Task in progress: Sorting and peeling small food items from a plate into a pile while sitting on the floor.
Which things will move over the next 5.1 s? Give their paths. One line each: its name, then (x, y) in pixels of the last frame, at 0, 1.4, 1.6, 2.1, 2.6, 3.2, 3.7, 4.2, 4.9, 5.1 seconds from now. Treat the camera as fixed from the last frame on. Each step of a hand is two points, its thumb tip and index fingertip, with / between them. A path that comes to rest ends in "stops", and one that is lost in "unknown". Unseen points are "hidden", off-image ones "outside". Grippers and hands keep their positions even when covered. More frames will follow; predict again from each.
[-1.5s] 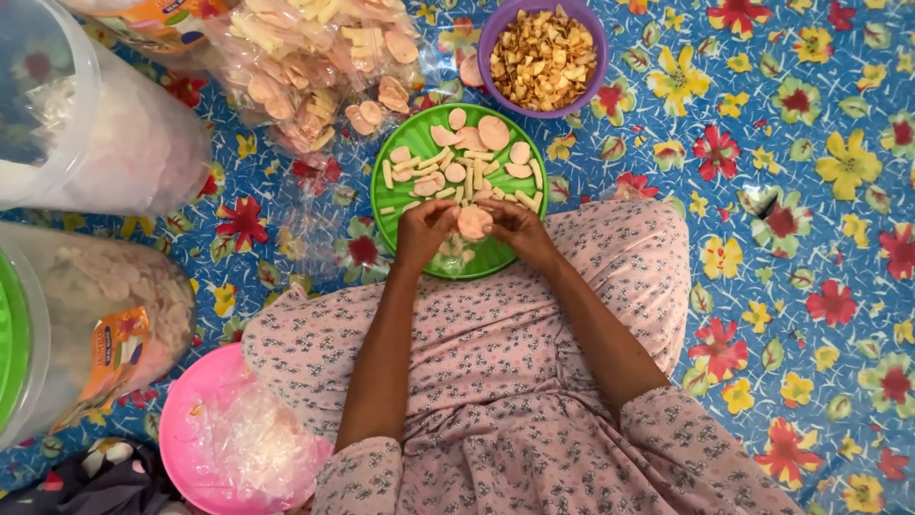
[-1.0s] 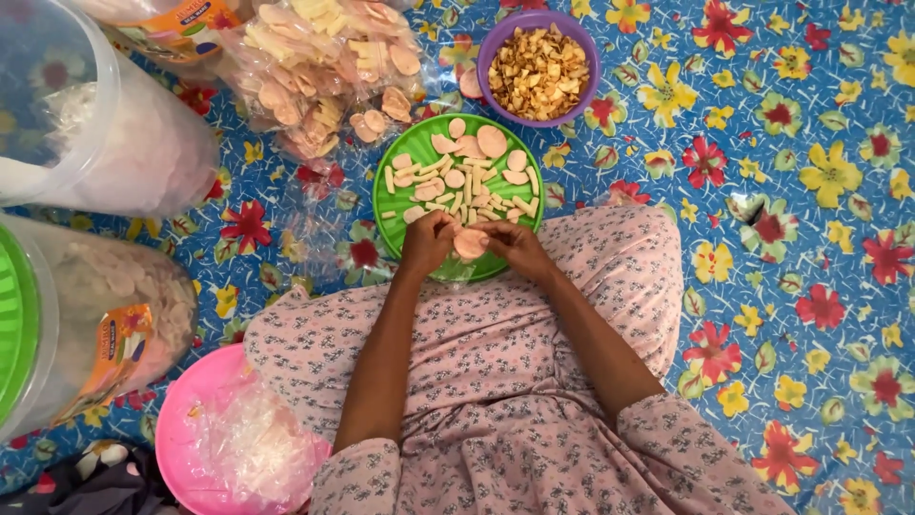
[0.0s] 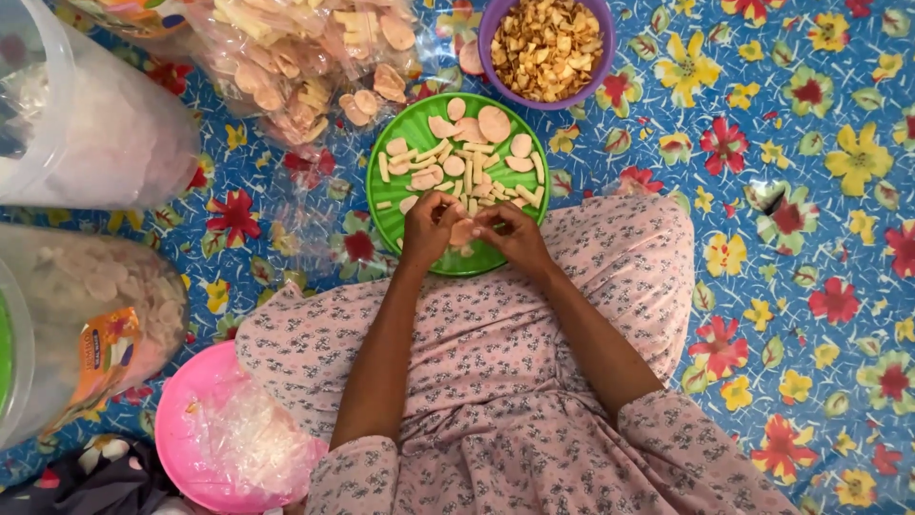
small clear bag with round pink crackers: (462, 235) (467, 243) (468, 246) (470, 246) (471, 231) (307, 89) hidden hidden hidden hidden
left hand: (455, 206)/(457, 208) (463, 225)/(464, 222) (467, 232)/(468, 227) (464, 231)/(466, 230) (454, 221)/(456, 214) (326, 86)/(295, 54) (256, 200)/(243, 190) (321, 212)/(316, 196) (273, 205)/(274, 202) (289, 191)/(283, 185)
right hand: (470, 234)/(475, 220) (476, 229)/(477, 224) (477, 232)/(477, 228) (480, 230)/(483, 231) (492, 206)/(491, 208) (489, 210)/(488, 202) (471, 212)/(474, 205) (466, 221)/(469, 214) stops

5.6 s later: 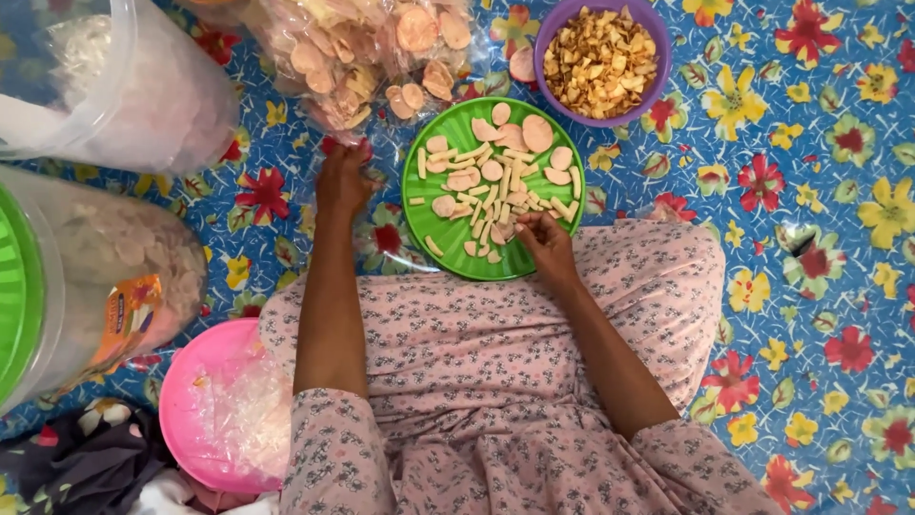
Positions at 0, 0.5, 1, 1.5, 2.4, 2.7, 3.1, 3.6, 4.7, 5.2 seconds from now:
small clear bag for snack sticks: hidden hidden hidden (313, 169) (495, 197) (512, 197) (521, 210) (518, 228) (507, 229) (503, 236)
empty clear plastic bag: hidden hidden hidden hidden hidden hidden (525, 200) (399, 151) (378, 182) (378, 182)
left hand: (378, 186)/(367, 147) (331, 176)/(331, 163) (361, 210)/(330, 196) (318, 186)/(316, 191) (472, 215)/(476, 211) (496, 223)/(497, 220) (511, 225)/(508, 220) (386, 179)/(379, 178) (505, 231)/(484, 193) (497, 242)/(489, 183)
right hand: (515, 228)/(517, 221) (513, 226)/(515, 219) (513, 232)/(516, 226) (514, 234)/(516, 226) (513, 236)/(515, 217) (514, 236)/(517, 215) (513, 240)/(520, 231) (539, 237)/(535, 219) (532, 237)/(535, 213) (504, 235)/(506, 223)

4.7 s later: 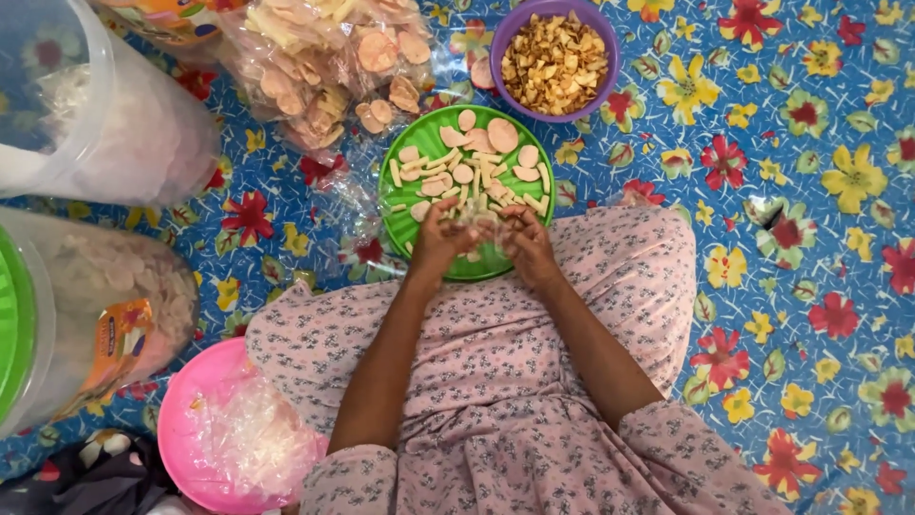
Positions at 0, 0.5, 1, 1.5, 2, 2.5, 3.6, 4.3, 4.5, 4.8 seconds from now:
small clear bag for snack sticks: (479, 229) (476, 236) (481, 223) (477, 225) (477, 228) (471, 228) (456, 209) (458, 206) (461, 210) (469, 218)
few pale yellow snack sticks: hidden hidden hidden hidden hidden hidden (496, 180) (490, 195) (481, 203) (480, 213)
left hand: (476, 231)/(453, 196) (470, 243)/(457, 186) (430, 221)/(425, 190) (480, 238)/(473, 231) (467, 234)/(462, 236) (456, 233)/(461, 219) (452, 214)/(445, 198) (452, 213)/(447, 197) (455, 215)/(451, 199) (456, 220)/(457, 202)
right hand: (505, 234)/(505, 210) (476, 235)/(477, 223) (491, 224)/(489, 220) (476, 242)/(478, 238) (480, 237)/(484, 232) (489, 235)/(484, 236) (494, 194)/(493, 181) (494, 209)/(495, 195) (492, 214)/(492, 202) (492, 220)/(491, 207)

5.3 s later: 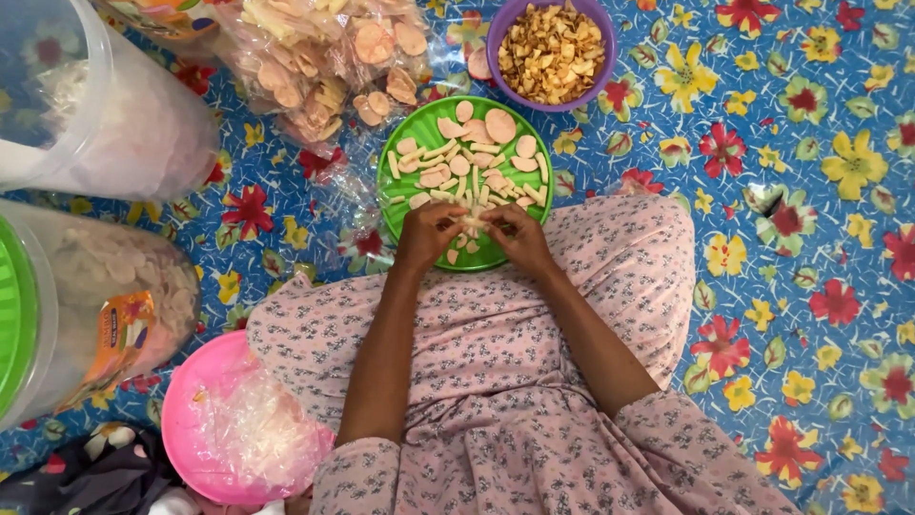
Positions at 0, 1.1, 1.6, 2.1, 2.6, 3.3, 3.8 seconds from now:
small clear bag for snack sticks: (470, 223) (473, 212) (453, 208) (458, 211) (464, 225) stops
left hand: (462, 226)/(465, 208) (463, 211)/(462, 197) (446, 207)/(443, 192) (454, 214)/(452, 197) (462, 226)/(462, 207) (470, 233)/(458, 183) (478, 231)/(473, 194)
right hand: (483, 230)/(483, 217) (490, 203)/(500, 188) (481, 211)/(482, 190) (497, 209)/(486, 196) (491, 215)/(491, 203) (490, 216)/(493, 201) (480, 223)/(487, 204)

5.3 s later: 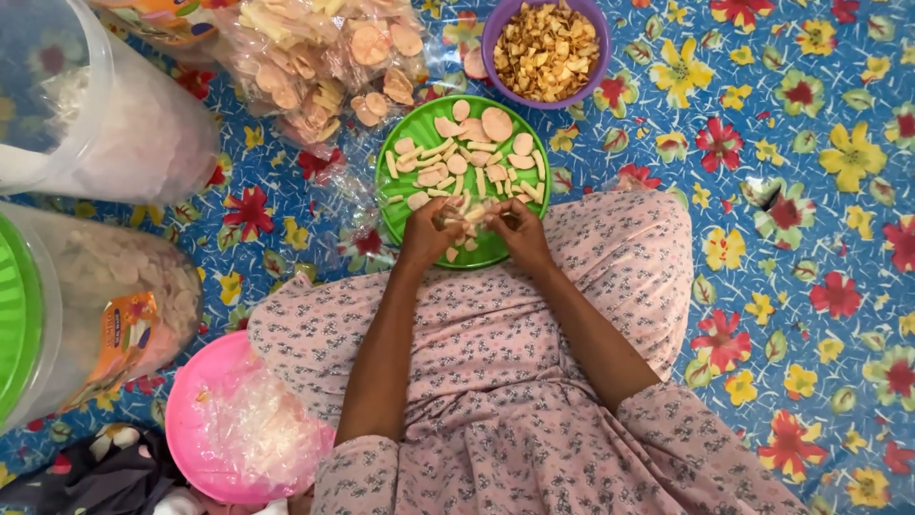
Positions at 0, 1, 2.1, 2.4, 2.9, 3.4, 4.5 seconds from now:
small clear bag for snack sticks: (465, 223) (455, 207) (453, 208) (452, 214) (457, 217) (461, 222) (465, 238)
left hand: (463, 228)/(457, 203) (450, 205)/(444, 191) (449, 207)/(441, 195) (444, 207)/(437, 196) (457, 223)/(444, 198) (461, 225)/(452, 200) (470, 224)/(471, 214)
right hand: (485, 221)/(491, 214) (479, 203)/(487, 185) (492, 217)/(490, 203) (494, 220)/(496, 209) (491, 224)/(494, 214) (490, 221)/(488, 209) (482, 224)/(490, 198)

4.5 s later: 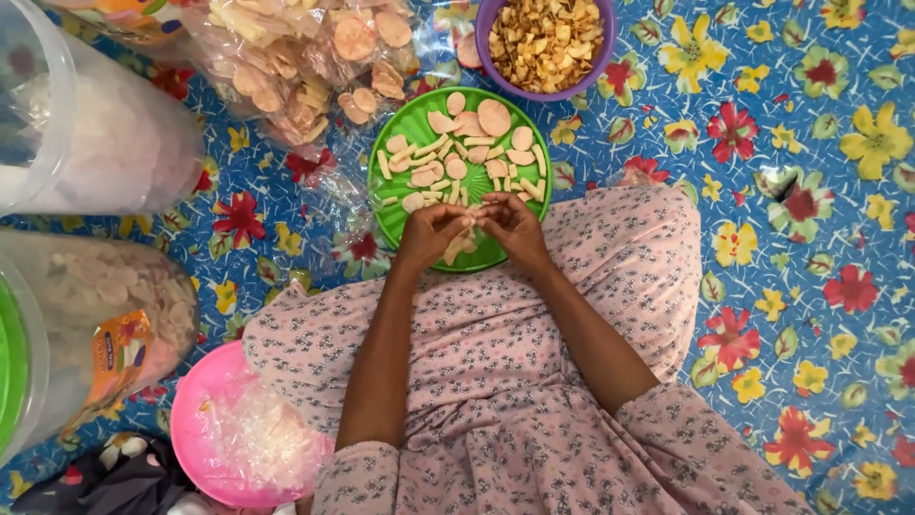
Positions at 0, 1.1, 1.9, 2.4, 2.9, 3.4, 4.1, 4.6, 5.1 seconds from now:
small clear bag for snack sticks: (460, 237) (459, 245) (461, 234) (455, 217) (312, 60) hidden hidden hidden hidden
left hand: (466, 223)/(466, 212) (458, 231)/(458, 225) (457, 222)/(458, 221) (441, 202)/(440, 198) (316, 51)/(276, 18) (365, 217)/(371, 204) (447, 313)/(443, 301) (460, 327)/(453, 320) (457, 329)/(447, 327)
right hand: (477, 223)/(484, 195) (468, 241)/(475, 217) (469, 230)/(472, 228) (485, 205)/(482, 221) (478, 217)/(474, 220) (462, 246)/(465, 244) (475, 336)/(473, 321) (482, 329)/(480, 312) (468, 326)/(466, 309)

